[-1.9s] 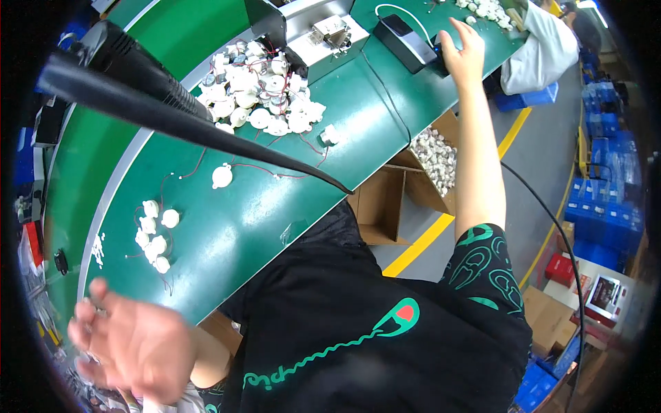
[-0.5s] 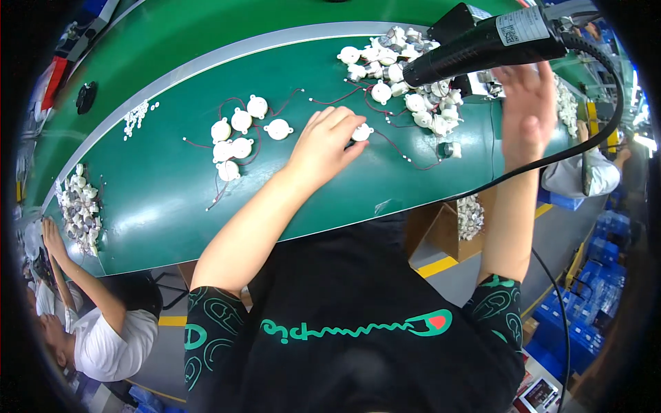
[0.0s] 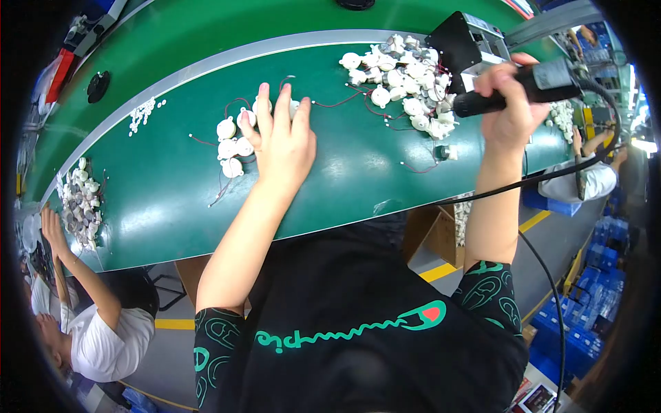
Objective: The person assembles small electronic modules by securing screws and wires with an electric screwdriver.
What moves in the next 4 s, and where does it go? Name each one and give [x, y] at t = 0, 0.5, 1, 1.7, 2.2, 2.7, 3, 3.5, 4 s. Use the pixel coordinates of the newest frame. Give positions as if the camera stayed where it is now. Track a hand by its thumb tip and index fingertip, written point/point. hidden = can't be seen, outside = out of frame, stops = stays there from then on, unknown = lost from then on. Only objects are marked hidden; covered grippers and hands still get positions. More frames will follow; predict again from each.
black electric screwdriver: [516, 90] [541, 83] [515, 118] [437, 79] [440, 72] [550, 101] [528, 88] [536, 161] [512, 150]
white round module with wires: [292, 107] [286, 114] [286, 114] [286, 114] [286, 114] [278, 112] stops
white round module with wires: [380, 96] [378, 97] [376, 121] [380, 122] [373, 123] [333, 111] [297, 111] stops
white round module with wires: [447, 153] [447, 153] [447, 153] [447, 153] [447, 153] [447, 153] [447, 153] [433, 154] [437, 156]
left hand: [300, 125]/[302, 103] [375, 113]/[381, 101] [386, 138]/[386, 114] [388, 135]/[387, 106] [382, 134]/[378, 110] [332, 123]/[332, 107] [379, 160]/[395, 147] [427, 162]/[430, 151] [427, 165]/[434, 152]
right hand: [502, 75]/[514, 58] [531, 63]/[538, 60] [504, 109]/[512, 100] [413, 70]/[428, 62] [414, 65]/[424, 44] [551, 83]/[557, 78] [535, 65]/[542, 68] [526, 152]/[536, 142] [493, 140]/[506, 131]

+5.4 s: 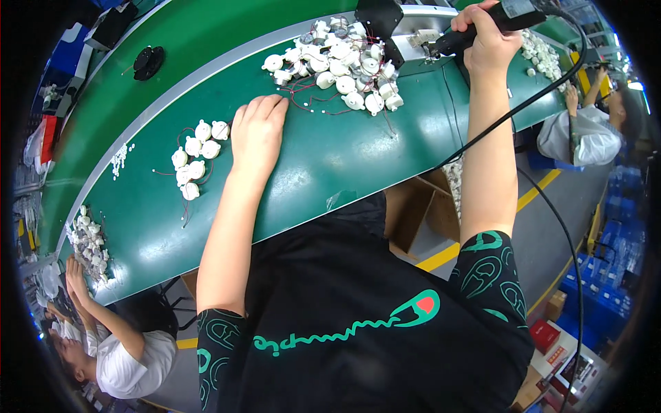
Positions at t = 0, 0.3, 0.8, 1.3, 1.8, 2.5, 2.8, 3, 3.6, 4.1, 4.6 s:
black electric screwdriver: [487, 26] [496, 70] [473, 97] [411, 92] [403, 89] [521, 44] [490, 26] [503, 53] [448, 107] [390, 112] [384, 117]
white round module with wires: [353, 100] [353, 100] [358, 112] [355, 135] [359, 133] [273, 130] [261, 129] stops
left hand: [281, 118]/[283, 103] [286, 135]/[296, 112] [361, 120]/[361, 101] [360, 145]/[359, 125] [363, 145]/[361, 125] [274, 139]/[273, 120] [346, 101]/[346, 73] [359, 86]/[360, 64] [347, 152]/[344, 131] [351, 161]/[347, 141] [354, 164]/[346, 142]
right hand: [487, 10]/[495, 7] [478, 55]/[490, 50] [462, 88]/[475, 69] [381, 90]/[397, 71] [374, 90]/[386, 71] [512, 24]/[523, 19] [474, 11]/[483, 8] [483, 37]/[496, 34] [435, 104]/[448, 83] [370, 113]/[387, 94] [347, 123]/[367, 102]

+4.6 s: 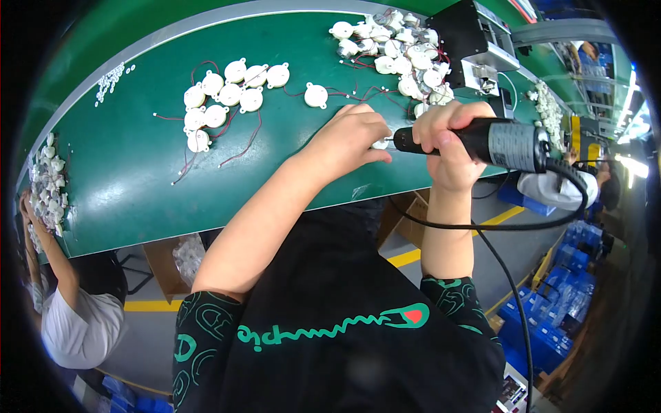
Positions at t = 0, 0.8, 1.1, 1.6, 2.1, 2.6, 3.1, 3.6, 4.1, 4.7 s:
black electric screwdriver: [471, 142] [547, 87] [539, 113] [502, 116] [489, 103] [541, 91] [531, 128] [498, 115] [481, 117] [554, 134]
white round module with wires: [381, 142] [283, 125] stops
white round module with wires: hidden hidden [407, 89] [407, 112] [410, 113] [404, 115] [407, 116] [409, 118] [409, 117] [334, 153]
left hand: [384, 161]/[384, 138] [340, 156]/[343, 126] [401, 104]/[401, 80] [402, 123]/[404, 106] [404, 122]/[405, 107] [401, 125]/[400, 107] [404, 125]/[403, 110] [406, 126]/[405, 111] [404, 127]/[405, 112] [327, 161]/[331, 143]
right hand: [435, 132]/[458, 122] [542, 69]/[550, 71] [532, 93]/[541, 97] [482, 99]/[498, 96] [473, 90]/[489, 78] [542, 74]/[549, 76] [528, 113]/[539, 108] [486, 100]/[501, 95] [454, 99]/[476, 93] [555, 117]/[565, 114]

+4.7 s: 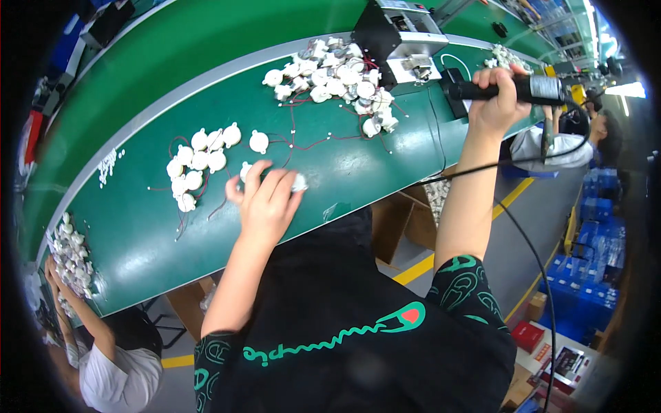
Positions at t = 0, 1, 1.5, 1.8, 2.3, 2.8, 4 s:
black electric screwdriver: [506, 90] [484, 137] [441, 119] [434, 120] [501, 119] [482, 51] [415, 123]
white round module with wires: [248, 172] [208, 195] stops
white round module with wires: [297, 183] [211, 174] stops
white round module with wires: hidden [367, 141] [369, 145] [373, 143] [359, 150] [264, 160] [225, 178]
white round module with wires: hidden [361, 120] [361, 120] [361, 120] [361, 120] [361, 120] [327, 152]
left hand: [298, 191]/[294, 175] [371, 151]/[369, 135] [373, 155]/[371, 139] [375, 153]/[372, 139] [361, 167]/[366, 135] [274, 172]/[270, 150] [336, 162]/[332, 139]
right hand: [499, 72]/[510, 64] [466, 127]/[482, 116] [415, 111]/[432, 100] [404, 117]/[419, 104] [489, 105]/[501, 86] [470, 35]/[479, 35] [384, 122]/[402, 103]

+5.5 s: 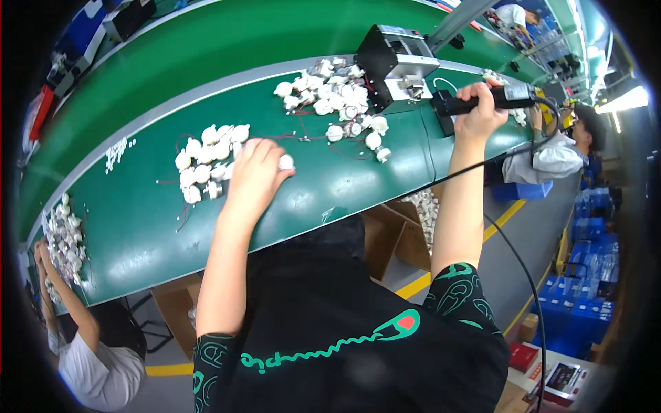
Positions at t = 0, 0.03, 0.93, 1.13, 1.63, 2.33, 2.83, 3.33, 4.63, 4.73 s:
black electric screwdriver: [485, 100] [484, 97] [475, 115] [486, 92] [457, 104] [374, 137] [361, 138] [407, 154] [471, 130] [469, 136]
white round module with wires: [286, 162] [280, 163] [254, 163] stops
white round module with wires: [335, 133] [335, 133] [332, 144] [326, 164] [317, 175] [317, 174] [318, 171] [303, 169] stops
white module with gray motor: [353, 129] [353, 129] [353, 129] [347, 145] [334, 165] stops
left hand: [290, 174]/[284, 154] [282, 176]/[276, 155] [336, 155]/[338, 135] [330, 177]/[330, 157] [323, 186]/[321, 170] [327, 184]/[323, 169] [327, 182]/[321, 167] [313, 178]/[314, 154] [307, 180]/[309, 160] [308, 179]/[310, 160]
right hand: [478, 84]/[487, 80] [478, 80]/[487, 77] [463, 106]/[474, 94] [478, 77]/[487, 66] [447, 92]/[456, 87] [354, 132]/[368, 117] [334, 137]/[347, 120] [387, 150]/[400, 129] [456, 120]/[466, 112] [454, 125]/[464, 114]

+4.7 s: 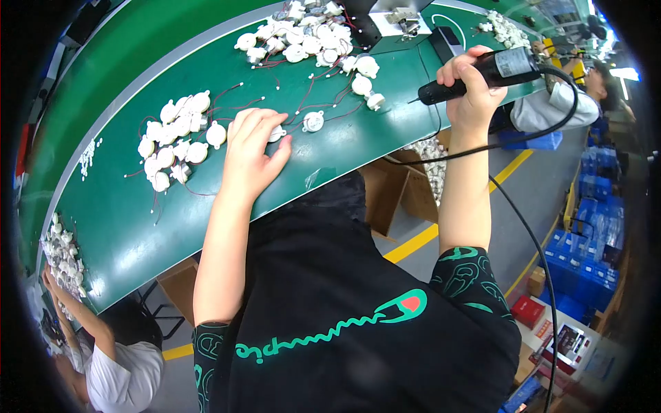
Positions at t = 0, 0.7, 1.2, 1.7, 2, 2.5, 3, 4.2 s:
black electric screwdriver: [479, 77] [407, 77] [412, 71] [473, 42] outside outside [486, 6] [420, 67]
white round module with wires: [277, 133] [283, 131] [284, 132] [285, 132] [281, 133] [276, 136] [275, 133] [238, 130]
right hand: [459, 64]/[471, 51] [378, 75]/[389, 55] [390, 62]/[402, 46] [469, 25]/[476, 7] outside outside outside [420, 56]/[425, 34]

